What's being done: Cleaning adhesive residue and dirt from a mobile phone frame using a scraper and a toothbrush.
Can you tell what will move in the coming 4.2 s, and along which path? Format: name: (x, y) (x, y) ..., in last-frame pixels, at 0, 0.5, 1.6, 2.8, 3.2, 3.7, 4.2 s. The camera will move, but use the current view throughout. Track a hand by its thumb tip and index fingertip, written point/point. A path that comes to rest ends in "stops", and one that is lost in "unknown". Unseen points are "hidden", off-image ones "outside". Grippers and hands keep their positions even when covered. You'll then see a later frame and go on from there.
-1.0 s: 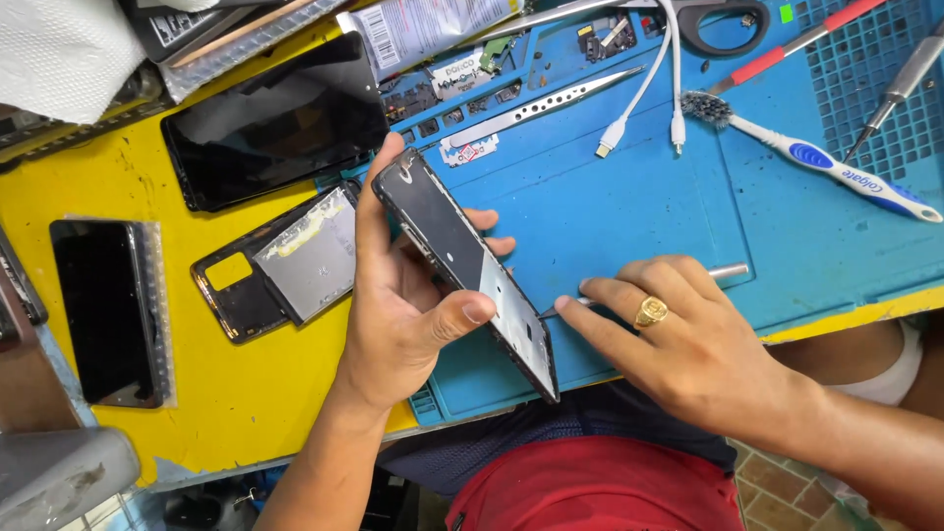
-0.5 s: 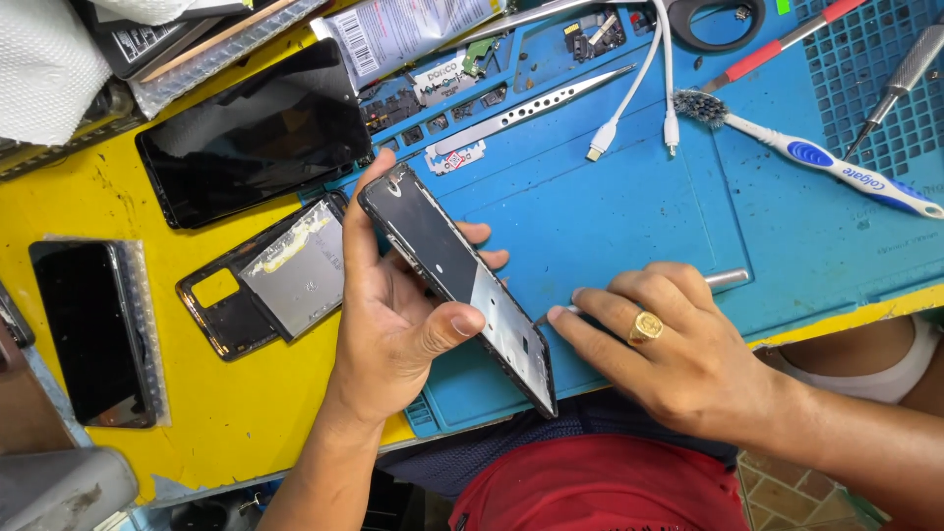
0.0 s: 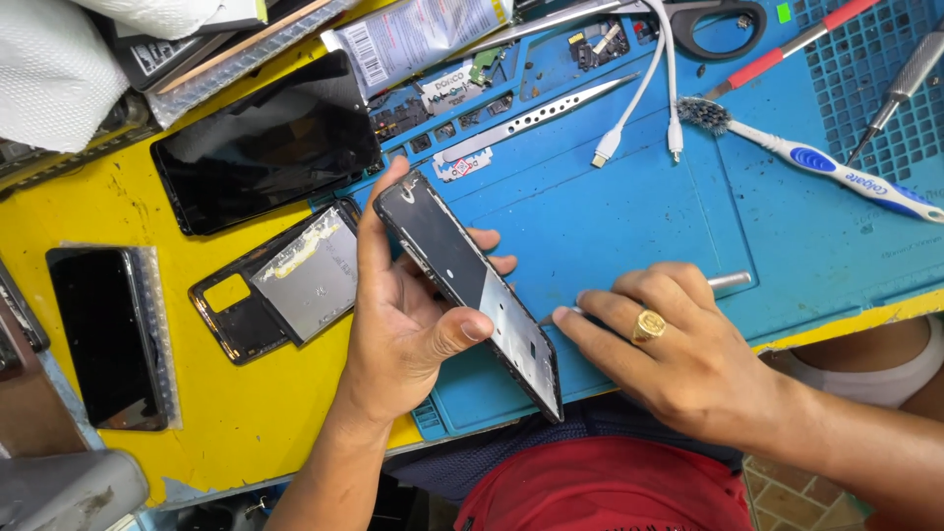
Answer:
black and silver phone frame: (469, 295) (471, 295) (500, 329) (492, 329) stops
silver metal scraper: (720, 283) (703, 253) (712, 301) (677, 240) (657, 195) (648, 187) (689, 271)
left hand: (477, 323)/(400, 168) (479, 330)/(403, 169) (512, 350)/(444, 196) (499, 358)/(452, 208) (498, 360)/(452, 210) (497, 363)/(453, 212) (499, 356)/(451, 207)
right hand: (595, 346)/(562, 314) (581, 319)/(546, 289) (581, 355)/(559, 328) (544, 301)/(522, 267) (524, 265)/(505, 235) (510, 244)/(493, 216) (560, 335)/(537, 297)

